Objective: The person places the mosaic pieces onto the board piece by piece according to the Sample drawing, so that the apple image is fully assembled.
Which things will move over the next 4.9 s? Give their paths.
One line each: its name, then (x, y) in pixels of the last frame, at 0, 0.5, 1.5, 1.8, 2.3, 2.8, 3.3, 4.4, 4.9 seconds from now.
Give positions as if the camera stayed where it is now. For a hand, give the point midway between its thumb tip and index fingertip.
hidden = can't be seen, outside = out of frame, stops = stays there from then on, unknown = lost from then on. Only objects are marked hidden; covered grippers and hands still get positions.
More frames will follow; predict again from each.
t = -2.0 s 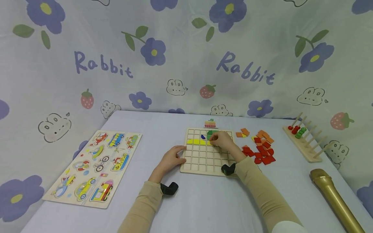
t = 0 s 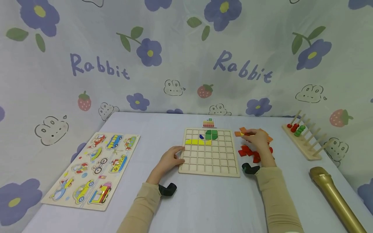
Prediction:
red square mosaic tile: (247, 134) (217, 142) (246, 142) stops
yellow mosaic tile: (252, 137) (252, 137) (253, 137) (253, 137) (240, 134) (218, 139) (215, 142) stops
right hand: (241, 135) (217, 139) (254, 137) (254, 138) (240, 133) (217, 138) (214, 142) (243, 135) (242, 137)

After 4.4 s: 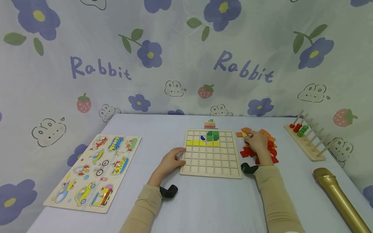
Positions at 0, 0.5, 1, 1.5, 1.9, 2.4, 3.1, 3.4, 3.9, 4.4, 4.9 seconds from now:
yellow rounded mosaic tile: (245, 135) (245, 136) (245, 137) (242, 135) (226, 137) (223, 143) stops
orange square mosaic tile: hidden hidden hidden hidden (261, 144) (261, 144) (261, 144) (261, 144) (261, 144) (262, 143) (246, 133)
right hand: (245, 136) (244, 137) (244, 139) (241, 134) (224, 135) (221, 142) (223, 142) (238, 137) (261, 142) (259, 144) (242, 136)

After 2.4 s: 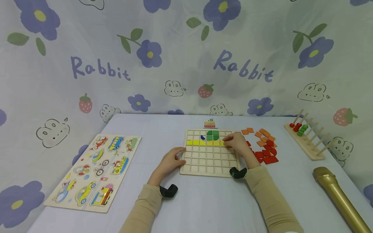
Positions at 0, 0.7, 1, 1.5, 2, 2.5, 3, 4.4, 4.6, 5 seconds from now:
orange square mosaic tile: (261, 143) (261, 143) (261, 143) (261, 143) (262, 142) (246, 132) (224, 147) stops
right hand: (221, 142) (223, 142) (238, 136) (261, 142) (259, 143) (242, 136) (222, 146) (264, 138) (263, 141) (262, 141)

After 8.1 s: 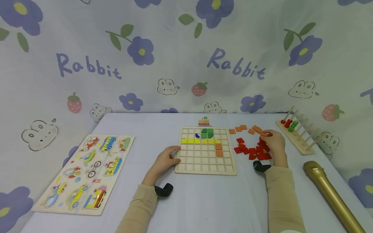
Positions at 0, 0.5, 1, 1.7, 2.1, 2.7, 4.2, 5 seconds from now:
red square mosaic tile: (262, 138) (260, 138) (256, 138) (255, 136) (253, 136) (248, 138) stops
orange square mosaic tile: hidden hidden hidden (259, 131) (259, 130) (219, 138) (211, 147) (211, 147)
orange square mosaic tile: hidden hidden hidden hidden hidden (263, 142) (263, 142) (258, 135)
right hand: (260, 135) (263, 136) (258, 139) (256, 136) (257, 129) (218, 137) (260, 138) (258, 137)

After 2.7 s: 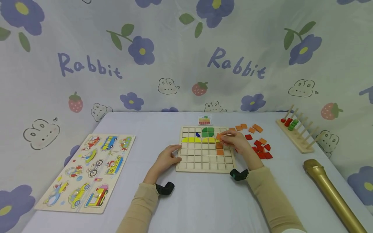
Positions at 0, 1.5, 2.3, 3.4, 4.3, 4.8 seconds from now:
orange square mosaic tile: (220, 137) (212, 146) stops
orange square mosaic tile: (263, 140) (263, 141) (258, 134) (213, 151) stops
right hand: (219, 136) (261, 137) (258, 136) (211, 153) (248, 142) (260, 150)

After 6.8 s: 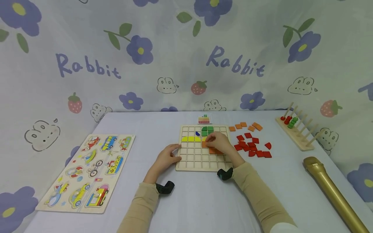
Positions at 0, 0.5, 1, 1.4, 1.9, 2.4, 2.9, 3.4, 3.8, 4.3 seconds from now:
orange square mosaic tile: (232, 129) (232, 129) (232, 129) (232, 130) (210, 144) (205, 150) stops
right hand: (203, 144) (208, 140) (231, 128) (230, 131) (207, 145) (201, 152) (201, 152) (219, 141) (242, 143) (237, 144)

